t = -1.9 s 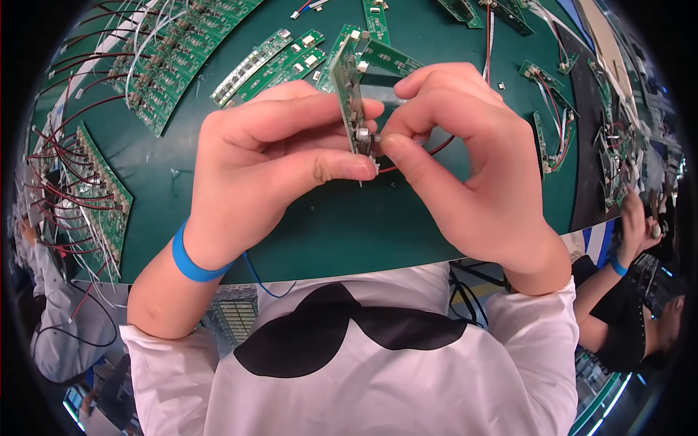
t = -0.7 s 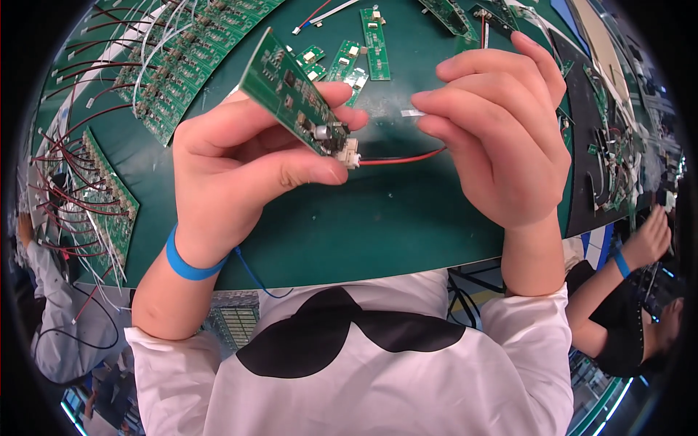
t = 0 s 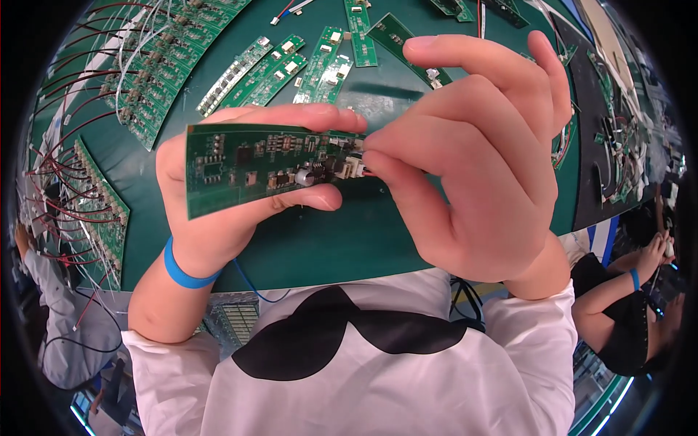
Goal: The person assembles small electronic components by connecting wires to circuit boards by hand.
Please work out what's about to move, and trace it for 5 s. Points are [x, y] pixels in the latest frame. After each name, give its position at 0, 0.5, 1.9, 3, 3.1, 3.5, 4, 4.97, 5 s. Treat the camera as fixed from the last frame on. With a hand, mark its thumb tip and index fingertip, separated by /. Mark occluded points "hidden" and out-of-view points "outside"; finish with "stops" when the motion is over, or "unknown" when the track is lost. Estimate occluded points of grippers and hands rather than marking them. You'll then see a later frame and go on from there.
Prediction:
pair of green circuit boards joined by wires: [278, 166] [282, 175] [286, 160] [309, 156] [312, 158] [300, 142] [318, 110] [584, 59] [584, 59]
left hand: [331, 258]/[333, 121] [342, 259]/[340, 132] [330, 263]/[334, 125] [340, 206]/[346, 152] [341, 204]/[344, 153] [327, 178]/[333, 135] [328, 158]/[329, 101] [301, 106]/[324, 95] [299, 106]/[322, 96]
right hand: [392, 148]/[383, 146] [387, 145]/[386, 145] [390, 169]/[390, 159] [393, 175]/[391, 154] [382, 170]/[385, 149] [364, 154]/[380, 146] [378, 137]/[390, 130] [584, 51]/[592, 56] [580, 42]/[590, 46]

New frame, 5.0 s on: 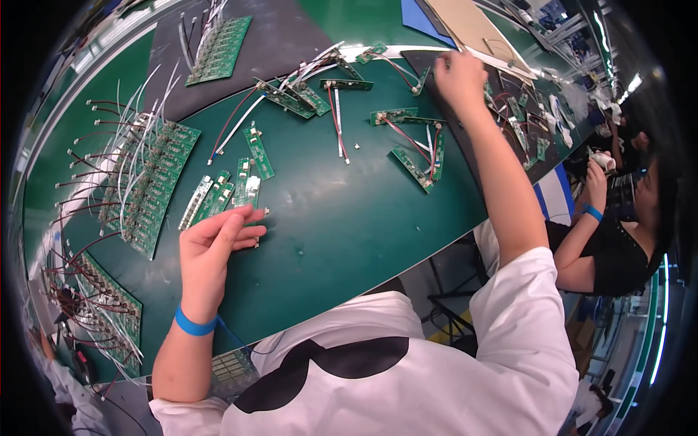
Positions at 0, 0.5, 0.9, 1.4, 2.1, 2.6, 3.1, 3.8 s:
pair of green circuit boards joined by wires: [407, 73] [407, 58] [288, 210] [248, 213] [293, 175] [264, 223] [263, 221] [261, 215]
left hand: [236, 215]/[249, 205] [236, 225]/[252, 219] [297, 264]/[271, 211] [247, 236]/[236, 197] [242, 237]/[237, 195] [260, 270]/[267, 219] [270, 272]/[266, 223] [267, 258]/[259, 216]
right hand: [434, 61]/[447, 57] [434, 55]/[429, 58] [286, 192]/[268, 198] [278, 201]/[265, 189] [280, 180]/[274, 192] [290, 240]/[277, 239] [288, 231]/[277, 231] [284, 226]/[280, 228]

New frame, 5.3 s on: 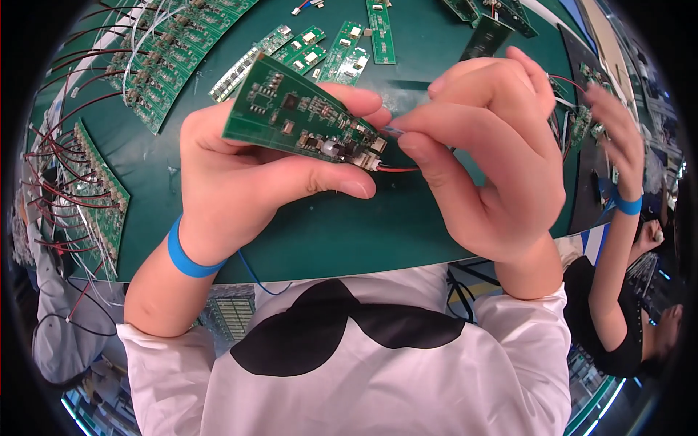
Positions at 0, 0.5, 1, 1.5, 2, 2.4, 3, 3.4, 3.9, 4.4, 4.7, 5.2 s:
pair of green circuit boards joined by wires: [305, 118] [299, 147] [307, 153] [344, 156] [363, 163] [321, 143] [321, 150] [497, 143] [639, 122] hidden hidden hidden
pair of green circuit boards joined by wires: hidden hidden hidden hidden hidden hidden hidden hidden hidden [612, 98] [612, 98] [630, 98]
left hand: [355, 203]/[356, 87] [360, 231]/[366, 117] [356, 235]/[360, 130] [367, 211]/[371, 131] [360, 203]/[379, 135] [353, 184]/[354, 134] [344, 179]/[346, 144] [364, 231]/[327, 37] [297, 95]/[317, 41] [307, 80]/[326, 43] [293, 88]/[328, 83] [304, 92]/[334, 89]
right hand: [415, 141]/[408, 134] [431, 159]/[414, 137] [420, 171]/[405, 152] [415, 172]/[410, 151] [401, 170]/[403, 152] [398, 152]/[403, 139] [379, 150]/[386, 145] [515, 139]/[526, 134] unknown

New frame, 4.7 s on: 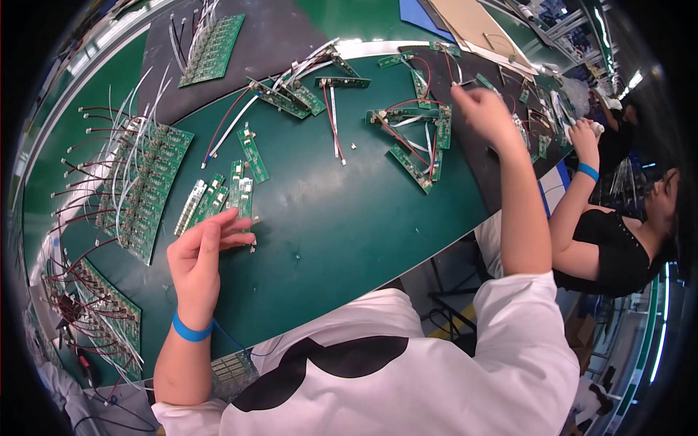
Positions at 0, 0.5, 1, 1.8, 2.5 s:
pair of green circuit boards joined by wires: [456, 76] [455, 73] [284, 158] [268, 249] [251, 228]
left hand: [213, 222]/[234, 210] [218, 224]/[235, 214] [249, 224]/[285, 227] [238, 247]/[267, 250] [254, 290]/[258, 227]
right hand: [451, 91]/[462, 103] [476, 86]/[484, 66] [300, 169]/[279, 131] [273, 247]/[243, 214] [291, 250]/[278, 239]

